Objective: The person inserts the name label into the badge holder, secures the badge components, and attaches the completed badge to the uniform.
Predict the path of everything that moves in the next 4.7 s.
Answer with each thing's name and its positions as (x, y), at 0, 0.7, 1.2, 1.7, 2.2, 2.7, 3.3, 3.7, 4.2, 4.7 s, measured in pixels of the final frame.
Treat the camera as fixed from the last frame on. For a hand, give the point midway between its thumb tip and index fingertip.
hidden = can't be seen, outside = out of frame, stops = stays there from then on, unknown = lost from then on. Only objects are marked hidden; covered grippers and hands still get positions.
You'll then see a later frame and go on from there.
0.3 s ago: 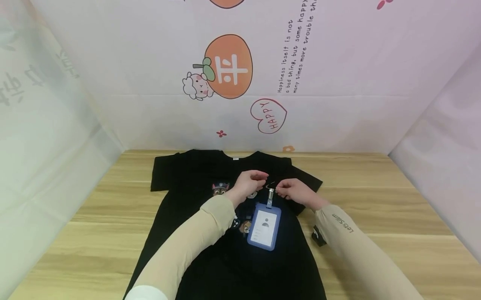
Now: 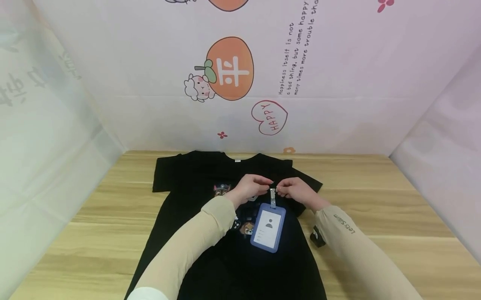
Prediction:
blue badge holder with metal clip and pin: (268, 227) (268, 227) (276, 228) (281, 230) stops
left hand: (275, 184) (273, 183) (272, 187) (271, 191) (271, 192) (272, 192) (264, 183) (243, 184) (228, 190) (228, 192)
right hand: (282, 189) (280, 189) (279, 188) (278, 190) (279, 192) (279, 192) (282, 193) (290, 188) (290, 190) (297, 188)

